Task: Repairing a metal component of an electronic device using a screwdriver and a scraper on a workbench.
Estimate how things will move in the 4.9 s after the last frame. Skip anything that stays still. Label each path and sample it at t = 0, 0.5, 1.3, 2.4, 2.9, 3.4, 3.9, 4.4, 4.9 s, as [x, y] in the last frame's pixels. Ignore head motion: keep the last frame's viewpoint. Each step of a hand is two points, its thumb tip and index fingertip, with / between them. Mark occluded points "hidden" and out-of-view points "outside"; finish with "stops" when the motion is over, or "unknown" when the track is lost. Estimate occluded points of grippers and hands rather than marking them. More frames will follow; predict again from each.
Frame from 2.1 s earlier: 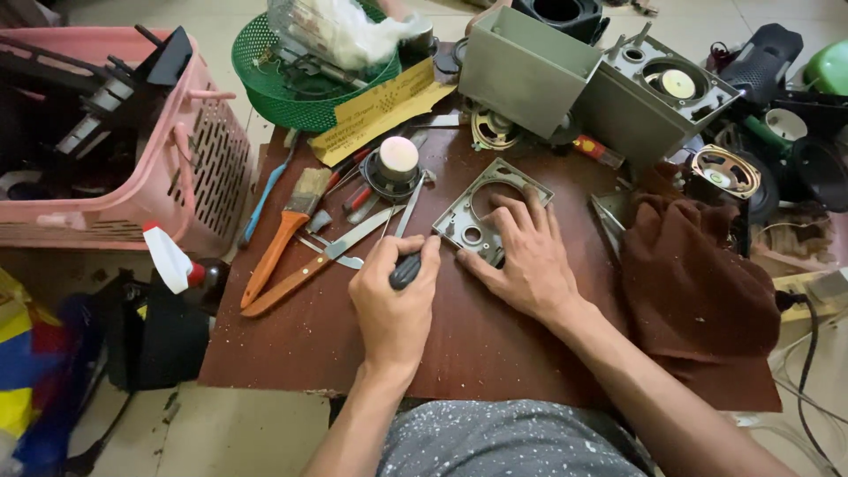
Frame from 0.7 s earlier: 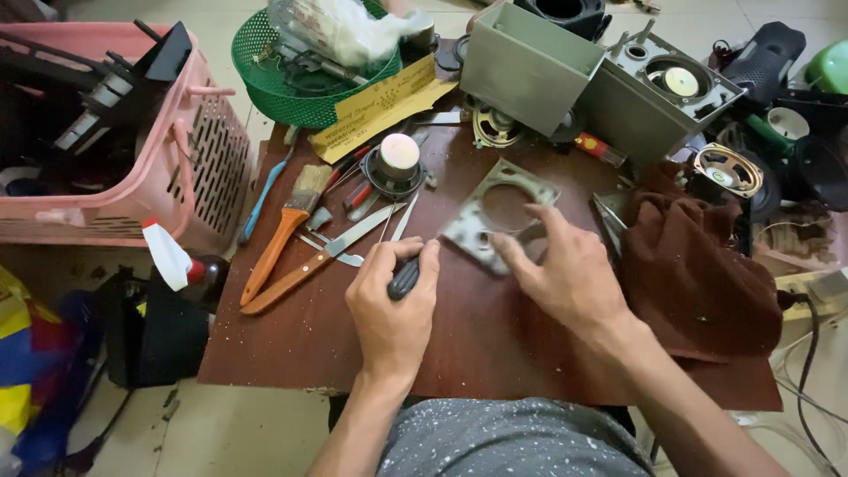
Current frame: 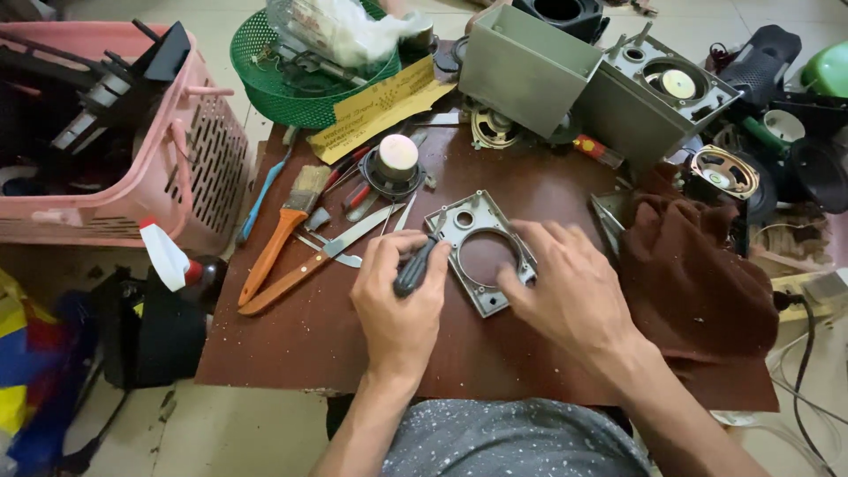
grey speaker faceplate: [481, 253] [438, 243] [447, 247] [450, 241] [452, 237] [454, 237] [453, 239] [457, 237] [460, 231]
black-handled screwdriver: [416, 265] [458, 267] [476, 267] [479, 264] [484, 261] [484, 261] [479, 263] [476, 262] [474, 254]
left hand: [445, 243]/[426, 245] [483, 249]/[472, 245] [503, 255]/[493, 243] [500, 255]/[502, 239] [498, 255]/[503, 232] [498, 257]/[503, 234] [499, 256]/[504, 238] [492, 250]/[493, 234] [489, 245]/[490, 227]
right hand: [498, 268]/[505, 227] [457, 323]/[469, 273] [455, 329]/[454, 285] [461, 322]/[459, 300] [466, 315]/[464, 305] [465, 319]/[463, 304] [460, 321]/[455, 296] stops

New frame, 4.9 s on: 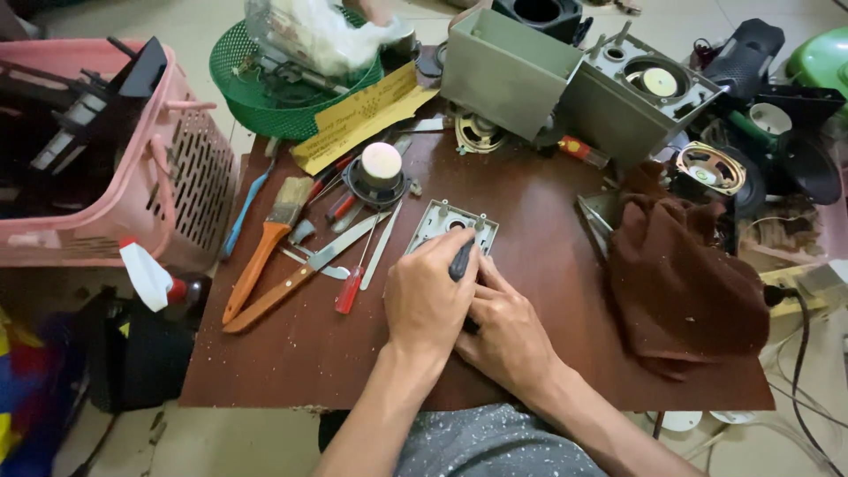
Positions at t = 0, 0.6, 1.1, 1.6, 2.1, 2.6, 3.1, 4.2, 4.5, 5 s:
grey speaker faceplate: [448, 236] [445, 228] [456, 225] [491, 208] [489, 204] [489, 206] [490, 206] [425, 165] [392, 173] [396, 173]
black-handled screwdriver: [461, 260] [453, 273] [421, 274] [422, 275] [442, 274] [391, 269] [370, 366] stops
blue toothbrush: [250, 197] [250, 197] [250, 197] [250, 197] [250, 197] [250, 197] [250, 197] [241, 171] [316, 176] [346, 183]
left hand: [475, 250]/[476, 232] [478, 258]/[471, 249] [460, 255]/[446, 250] [456, 258]/[444, 250] [464, 254]/[463, 237] [436, 244]/[422, 249] [416, 255]/[386, 255] [225, 221]/[249, 205] [299, 209]/[304, 209] [339, 209]/[347, 196]
right hand: [452, 328]/[448, 301] [463, 283]/[484, 196] [464, 259]/[520, 182] [492, 229]/[520, 183] [468, 257]/[480, 212] [493, 223]/[516, 186] [495, 230]/[528, 245] [462, 146]/[446, 127] [429, 149]/[412, 135] [433, 159]/[419, 143]

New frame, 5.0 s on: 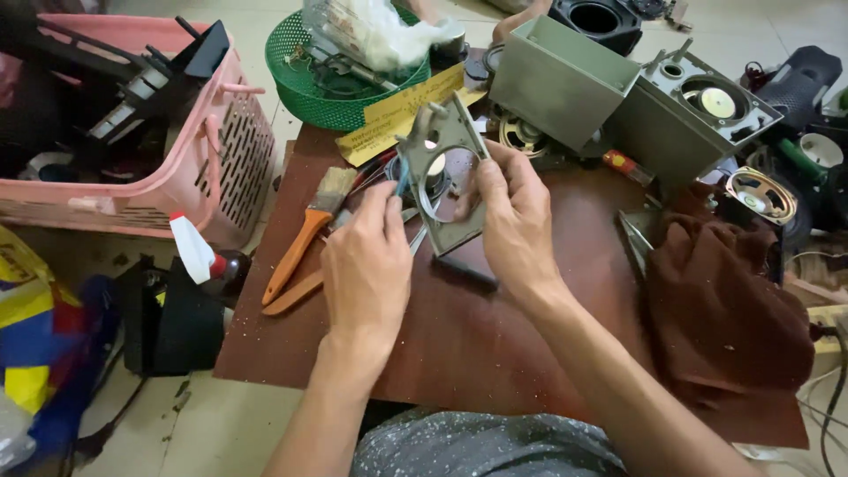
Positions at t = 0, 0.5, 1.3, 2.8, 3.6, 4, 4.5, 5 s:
grey speaker faceplate: [448, 174] [467, 172] [484, 181] [532, 232] [546, 224] [527, 244] stops
blue toothbrush: [401, 179] [424, 166] [440, 179] [323, 191] stops
wooden-handled knife: [307, 285] [307, 285] [307, 285] [362, 243] [350, 266] [451, 260] [455, 254] [444, 256]
left hand: [392, 203]/[398, 191] [414, 206]/[420, 178] [436, 225]/[440, 193] [392, 251]/[378, 239] [366, 237]/[375, 238] [466, 240]/[460, 237] [498, 224]/[466, 237] [499, 225]/[479, 252]
right hand: [487, 162]/[473, 145] [520, 165]/[506, 149] [525, 177]/[520, 159] [502, 278]/[549, 213] [537, 239]/[546, 216] [507, 277]/[536, 225] stops

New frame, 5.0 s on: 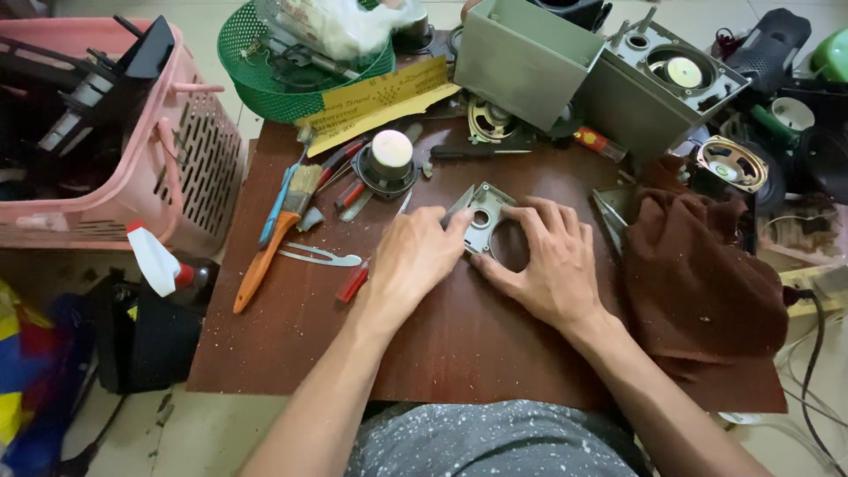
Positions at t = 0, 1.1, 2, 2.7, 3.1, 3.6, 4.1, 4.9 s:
wooden-handled knife: [413, 249] [397, 252] [394, 247] [403, 247] [406, 247] stops
left hand: [467, 213]/[451, 241] [461, 213]/[431, 239] [462, 213]/[438, 241] [468, 226]/[439, 245] [481, 230]/[451, 252] [484, 233]/[454, 251] [486, 234]/[458, 261] [486, 240]/[457, 260]
right hand: [479, 264]/[503, 213] [479, 261]/[503, 212] [479, 263]/[502, 212] [494, 266]/[494, 204] [515, 264]/[495, 214] [481, 262]/[491, 181] [477, 269]/[491, 177] [474, 275]/[486, 185]

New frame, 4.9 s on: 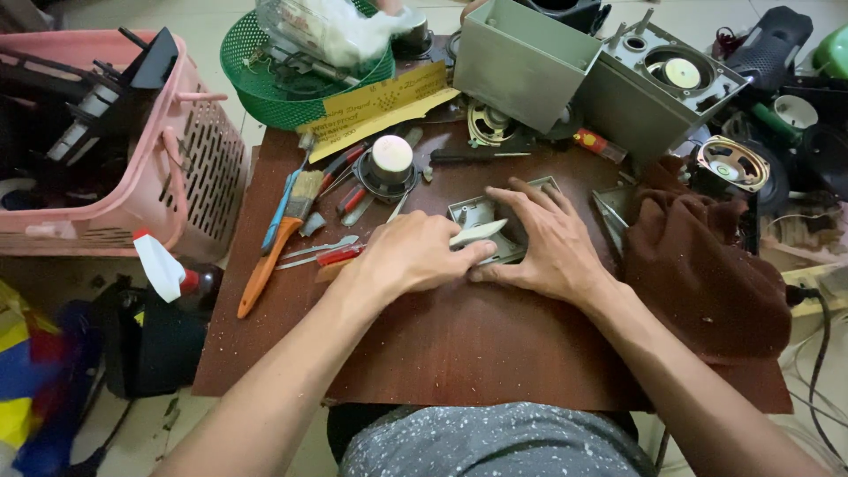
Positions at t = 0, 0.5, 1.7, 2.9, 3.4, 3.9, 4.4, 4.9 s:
grey speaker faceplate: [504, 225] [503, 227] [511, 221] [479, 260] [464, 281] [451, 275] [428, 254] [424, 253]
wooden-handled knife: [413, 249] [410, 251] [414, 253] [419, 240] [409, 246] [419, 232] [415, 252] [418, 250]
left hand: [488, 242]/[459, 263] [492, 246]/[459, 267] [485, 236]/[455, 258] [459, 198]/[444, 235] [470, 201]/[440, 233] [467, 193]/[448, 228] [487, 219]/[448, 238] [494, 221]/[452, 248]
right hand: [476, 277]/[487, 187] [477, 281]/[485, 189] [478, 262]/[496, 187] [469, 288]/[519, 256] [493, 250]/[510, 231] [487, 250]/[517, 242] [472, 260]/[500, 276] [474, 265]/[502, 279]

